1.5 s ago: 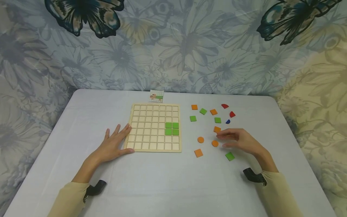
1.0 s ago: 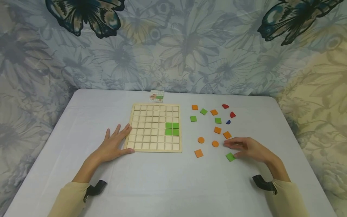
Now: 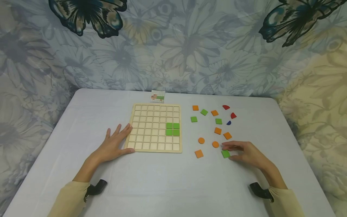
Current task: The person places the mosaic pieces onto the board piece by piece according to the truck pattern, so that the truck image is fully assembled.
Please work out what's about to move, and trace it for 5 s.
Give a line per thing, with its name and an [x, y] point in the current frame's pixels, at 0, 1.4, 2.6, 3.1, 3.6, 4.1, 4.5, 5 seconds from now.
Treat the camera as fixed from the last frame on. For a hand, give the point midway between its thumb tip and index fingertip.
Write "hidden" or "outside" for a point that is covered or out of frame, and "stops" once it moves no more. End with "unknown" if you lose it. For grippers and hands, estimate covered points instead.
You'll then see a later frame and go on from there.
green square tile: [226, 154] [211, 140] [194, 134] [186, 132] [180, 130] [174, 127] [169, 127] [164, 126]
right hand: [230, 153] [215, 140] [199, 134] [190, 132] [184, 130] [178, 128] [172, 128] [168, 126]

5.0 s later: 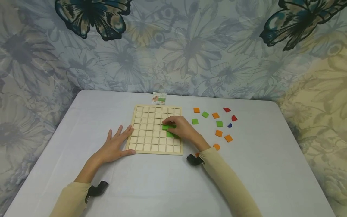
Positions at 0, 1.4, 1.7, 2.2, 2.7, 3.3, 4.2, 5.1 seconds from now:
green square tile: [195, 122] [195, 122] [195, 122] [195, 122] [195, 122] [194, 121] [184, 122] [172, 124]
right hand: [169, 128] [184, 121] [191, 121] [197, 122] [198, 121] [198, 120] [187, 121] [175, 123]

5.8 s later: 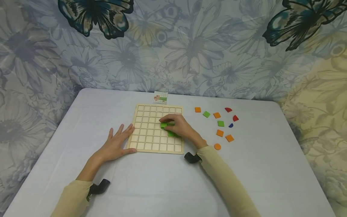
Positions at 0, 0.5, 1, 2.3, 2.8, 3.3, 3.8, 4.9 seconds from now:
right hand: [166, 125] [161, 126] [160, 127] [184, 121] [197, 123] [212, 124] [224, 122] [224, 123]

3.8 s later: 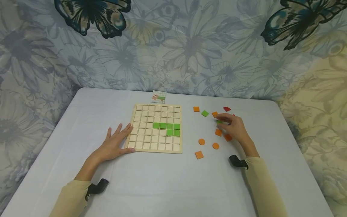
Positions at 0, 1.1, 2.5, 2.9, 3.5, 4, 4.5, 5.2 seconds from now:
green square tile: [219, 122] [217, 122] [197, 123] [192, 124] [182, 127] [175, 128] [167, 130] [163, 132]
right hand: [222, 121] [222, 122] [202, 123] [196, 124] [187, 126] [178, 128] [170, 131] [165, 133]

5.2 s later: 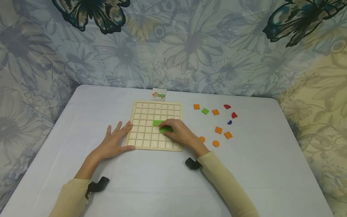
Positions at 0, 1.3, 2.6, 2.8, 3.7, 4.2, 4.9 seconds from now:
green square tile: [205, 111] [205, 111] [205, 111] [205, 111] [192, 117] [181, 120] [168, 124]
right hand: [165, 131] [193, 117] [210, 112] [211, 112] [197, 117] [186, 120] [172, 125]

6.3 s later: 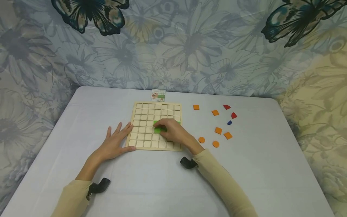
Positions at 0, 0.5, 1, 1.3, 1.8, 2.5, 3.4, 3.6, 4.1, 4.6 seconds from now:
orange square tile: [219, 130] [219, 130] [219, 130] [219, 130] [219, 130] hidden [219, 131] [218, 131] [217, 128] [210, 128]
right hand: [161, 130] [159, 131] [170, 128] [178, 125] [190, 122] [212, 125] [225, 131] [225, 131] [222, 128] [215, 127]

